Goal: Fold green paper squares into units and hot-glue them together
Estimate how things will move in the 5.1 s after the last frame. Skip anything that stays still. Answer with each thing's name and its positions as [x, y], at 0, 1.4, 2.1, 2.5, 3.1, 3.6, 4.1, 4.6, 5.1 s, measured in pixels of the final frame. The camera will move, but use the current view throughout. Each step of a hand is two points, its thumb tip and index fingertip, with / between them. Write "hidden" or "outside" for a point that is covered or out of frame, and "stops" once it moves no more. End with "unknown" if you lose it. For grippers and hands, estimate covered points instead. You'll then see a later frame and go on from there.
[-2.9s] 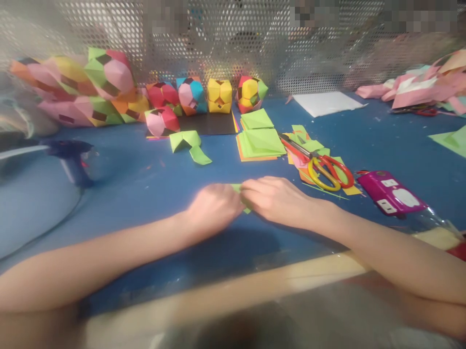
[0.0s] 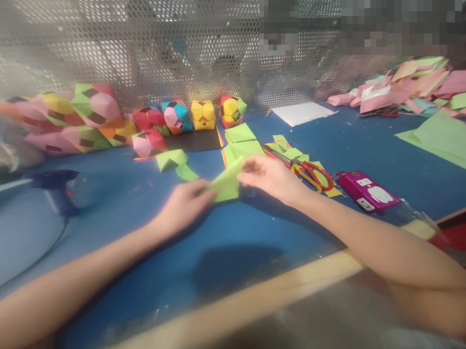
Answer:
light green origami paper square: [227, 183] [230, 190] [232, 203] stops
left hand: [214, 191]/[213, 203] [208, 196]/[215, 175] [208, 193]/[216, 182] [209, 192]/[215, 196] [208, 193]/[215, 197] [205, 195]/[214, 197] [204, 195]/[214, 198] [204, 194]/[214, 196] [203, 192]/[214, 191]
right hand: [236, 181]/[237, 177] [242, 187]/[249, 189] [247, 190]/[242, 197] [240, 203]/[245, 206] [245, 206]/[252, 213] [244, 208]/[253, 215] [246, 209]/[255, 215] [248, 215]/[251, 219] [248, 216]/[251, 219]

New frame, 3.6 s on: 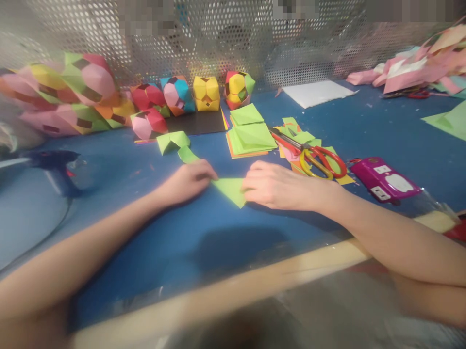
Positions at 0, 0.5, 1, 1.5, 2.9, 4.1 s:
light green origami paper square: [234, 190] [234, 190] [234, 190] [234, 190] [243, 188] [229, 159]
left hand: [207, 179]/[216, 182] [206, 179]/[216, 182] [207, 178]/[216, 181] [205, 177]/[216, 176] [230, 195]/[234, 191] [210, 169]/[209, 173]
right hand: [248, 193]/[257, 200] [250, 194]/[259, 201] [251, 200]/[254, 205] [251, 201]/[254, 204] [261, 169]/[252, 175] [249, 146]/[245, 142]

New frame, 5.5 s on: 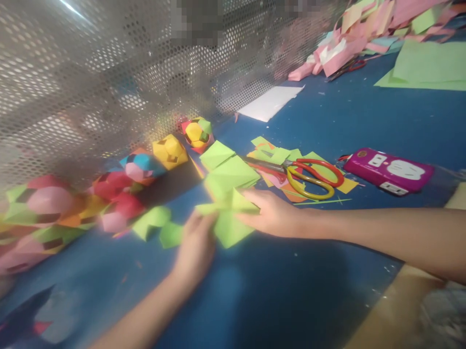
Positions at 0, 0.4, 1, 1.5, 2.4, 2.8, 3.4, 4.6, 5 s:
light green origami paper square: [231, 217] [232, 218] [238, 230] [243, 241] [237, 240] [238, 249] [238, 247] [240, 237] [237, 237]
left hand: [218, 211]/[220, 206] [221, 215]/[218, 205] [222, 219]/[223, 214] [234, 229]/[238, 224] [228, 221]/[232, 221] [229, 223]/[234, 230] [218, 217]/[227, 217] [229, 225]/[240, 221] [227, 226]/[241, 220]
right hand: [238, 213]/[240, 210] [236, 202]/[253, 202] [231, 210]/[238, 210] [232, 221]/[244, 224] [238, 216]/[242, 226] [235, 224]/[245, 233] [235, 219]/[247, 227] [237, 218]/[233, 226] [241, 221]/[237, 229]

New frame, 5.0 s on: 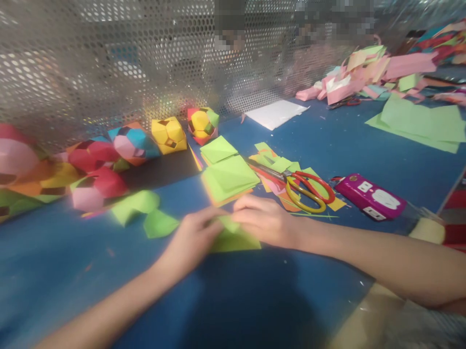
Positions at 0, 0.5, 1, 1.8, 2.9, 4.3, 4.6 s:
left hand: [223, 223]/[238, 219] [234, 226]/[237, 221] [233, 233]/[237, 220] [223, 221]/[235, 220] [229, 219]/[233, 214] [223, 226]/[221, 231] [222, 226]/[218, 228]
right hand: [240, 220]/[233, 227] [240, 220]/[229, 222] [238, 215]/[232, 220] [241, 216]/[230, 224] [234, 212]/[238, 219] [239, 214]/[237, 225] [233, 212]/[233, 219]

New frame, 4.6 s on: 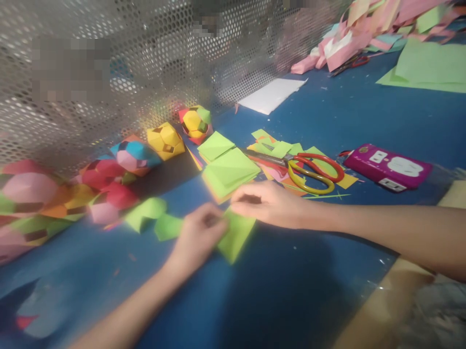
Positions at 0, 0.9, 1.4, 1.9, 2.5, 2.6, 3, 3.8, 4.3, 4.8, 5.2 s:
light green origami paper square: [235, 233] [236, 226] [234, 229] [237, 226] [238, 228] [238, 230] [243, 233] [245, 243] [236, 219] [230, 208] [231, 221]
left hand: [227, 222]/[223, 224] [224, 221]/[224, 218] [226, 218]/[222, 219] [224, 221]/[223, 218] [223, 221]/[220, 220] [224, 221]/[221, 221] [229, 226]/[229, 222] [235, 224]/[237, 223] [224, 212]/[225, 208] [221, 213]/[216, 214] [229, 220]/[225, 220]
right hand: [234, 207]/[235, 213] [242, 209]/[243, 212] [236, 219]/[238, 220] [235, 214]/[232, 212] [233, 211]/[239, 219] [233, 213]/[238, 219] [235, 214]/[238, 219] [232, 218]/[235, 223] [237, 202]/[238, 210] [238, 201]/[237, 202] [236, 214]/[238, 213]

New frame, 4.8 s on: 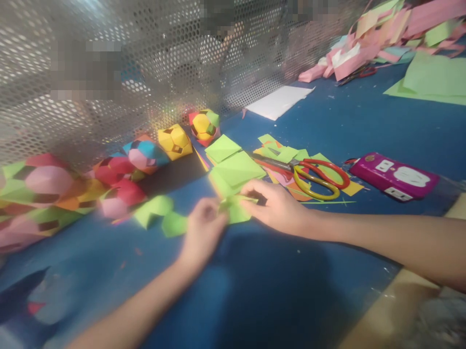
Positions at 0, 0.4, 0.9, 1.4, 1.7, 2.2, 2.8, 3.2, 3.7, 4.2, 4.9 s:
light green origami paper square: [236, 208] [237, 221] [233, 222] [237, 222] [238, 224] [237, 223] [240, 222] [240, 223] [241, 224] [241, 225] [243, 228]
left hand: [226, 213]/[221, 214] [234, 221]/[231, 220] [235, 223]/[232, 219] [234, 222]/[235, 218] [235, 220]/[234, 218] [237, 217]/[237, 215] [228, 208]/[238, 213] [230, 211]/[237, 213] [232, 212]/[237, 219] [232, 212]/[237, 218] [236, 214]/[241, 214]
right hand: [244, 202]/[243, 203] [242, 214]/[245, 213] [244, 220]/[241, 224] [243, 209]/[238, 213] [242, 208]/[238, 214] [241, 209]/[238, 211] [242, 202]/[243, 211] [241, 207]/[240, 212] [242, 207]/[245, 216] [239, 209]/[243, 216] [242, 210]/[249, 218]

